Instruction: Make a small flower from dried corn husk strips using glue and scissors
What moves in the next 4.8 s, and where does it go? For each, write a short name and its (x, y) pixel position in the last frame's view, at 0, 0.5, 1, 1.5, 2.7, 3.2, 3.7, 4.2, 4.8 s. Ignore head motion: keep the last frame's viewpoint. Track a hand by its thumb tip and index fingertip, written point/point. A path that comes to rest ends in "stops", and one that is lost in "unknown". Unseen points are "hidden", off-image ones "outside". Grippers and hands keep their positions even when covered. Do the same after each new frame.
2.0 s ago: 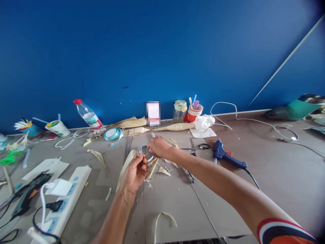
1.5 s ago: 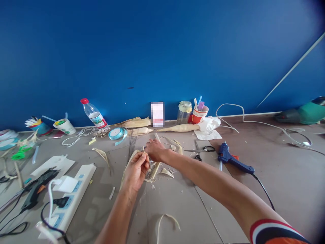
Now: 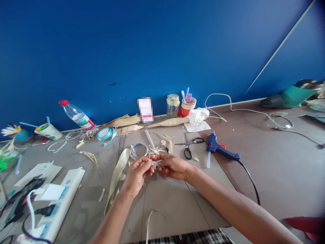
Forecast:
small folded corn husk piece: (152, 161) (154, 160) (153, 160) (154, 158) (125, 151) (124, 150) (133, 152) (148, 157) (158, 163)
left hand: (152, 162)/(152, 163) (154, 163)/(153, 164) (153, 161)/(152, 163) (154, 162)/(152, 163) (125, 152)/(123, 154) (127, 153)/(125, 154) (134, 155)/(133, 157) (147, 162)/(147, 164) (158, 168)/(157, 171)
right hand: (158, 165)/(154, 160) (156, 164)/(155, 162) (156, 162)/(160, 165) (156, 160)/(160, 164) (144, 147)/(143, 149) (136, 148)/(133, 148) (141, 146)/(141, 149) (150, 164)/(151, 164) (157, 157)/(158, 158)

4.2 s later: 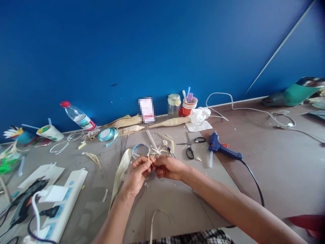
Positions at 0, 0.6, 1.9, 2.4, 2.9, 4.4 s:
small folded corn husk piece: (151, 158) (161, 163) (162, 163) (162, 165) (162, 164) (158, 160)
left hand: (150, 162)/(150, 165) (162, 168)/(160, 171) (165, 170)/(160, 174) (165, 170)/(160, 174) (163, 169)/(161, 164) (158, 165)/(155, 165)
right hand: (153, 164)/(154, 164) (160, 157)/(161, 159) (163, 155)/(164, 156) stops

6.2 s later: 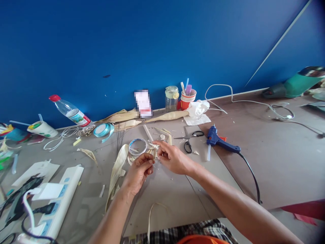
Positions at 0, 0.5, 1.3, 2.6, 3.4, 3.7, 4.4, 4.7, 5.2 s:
small folded corn husk piece: (154, 157) (155, 157) (156, 157) (152, 156) (154, 159) (155, 158) (151, 156) (147, 153) (149, 153)
right hand: (163, 158)/(152, 144) (163, 158)/(153, 145) (163, 158)/(153, 143) (162, 154)/(157, 146) (160, 155)/(160, 160) (160, 156)/(160, 161) (161, 148)/(160, 146) (175, 141)/(172, 138) (225, 148)/(221, 135)

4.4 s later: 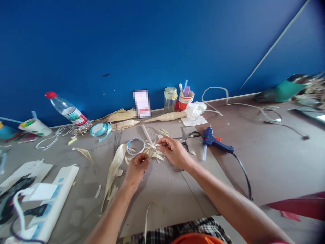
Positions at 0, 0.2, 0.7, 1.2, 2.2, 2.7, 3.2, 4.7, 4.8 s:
blue hot glue gun: (214, 141) (214, 141) (213, 140) (241, 127) (169, 161) (167, 161) (166, 162) (168, 160) (169, 160)
left hand: (151, 159)/(149, 161) (147, 156)/(145, 157) stops
right hand: (159, 148)/(157, 145) (172, 141)/(170, 138) (219, 148)/(216, 136) (229, 140)/(218, 139) (168, 171)/(166, 167) (167, 170)/(167, 169) (166, 170)/(169, 171) stops

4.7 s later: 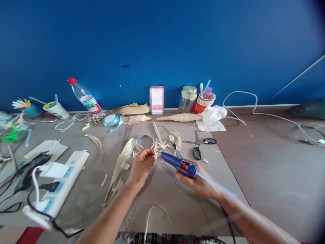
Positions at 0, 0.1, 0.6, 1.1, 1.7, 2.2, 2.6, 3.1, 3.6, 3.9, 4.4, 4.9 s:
blue hot glue gun: (182, 165) (183, 165) (181, 166) (181, 165) (181, 166) (195, 148) (220, 153) (227, 165) stops
right hand: (179, 174)/(182, 175) (179, 174)/(181, 175) (178, 174)/(183, 176) (178, 174)/(184, 176) (179, 174)/(184, 176) (195, 161)/(191, 147) (220, 162)/(221, 151) (219, 157)/(212, 147) (159, 154)/(163, 158) (163, 150)/(165, 155) (161, 153)/(161, 158) (164, 153)/(162, 157)

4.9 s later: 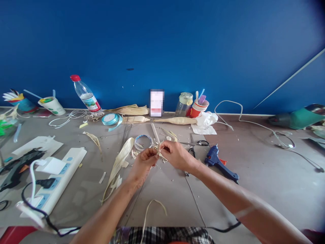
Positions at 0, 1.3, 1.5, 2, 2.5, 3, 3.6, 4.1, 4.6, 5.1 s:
small folded corn husk piece: (158, 152) (157, 152) (159, 152) (159, 153) (159, 152) (157, 150) (157, 148) (155, 147) (153, 145) (148, 142)
left hand: (160, 155)/(159, 154) (160, 155)/(157, 156) (161, 156)/(159, 155) (161, 156)/(159, 154) (159, 154)/(159, 155) (158, 154)/(156, 157) (157, 152)/(156, 154) (155, 152)/(152, 154) (153, 151)/(150, 153) (150, 147)/(148, 149)
right hand: (164, 151)/(162, 155) (160, 154)/(160, 152) (161, 154)/(161, 153) (161, 154)/(162, 153) (159, 153)/(162, 154) (156, 152)/(160, 155) (158, 152)/(157, 152) (158, 154)/(155, 150) (166, 144)/(165, 142) (183, 142)/(181, 140)

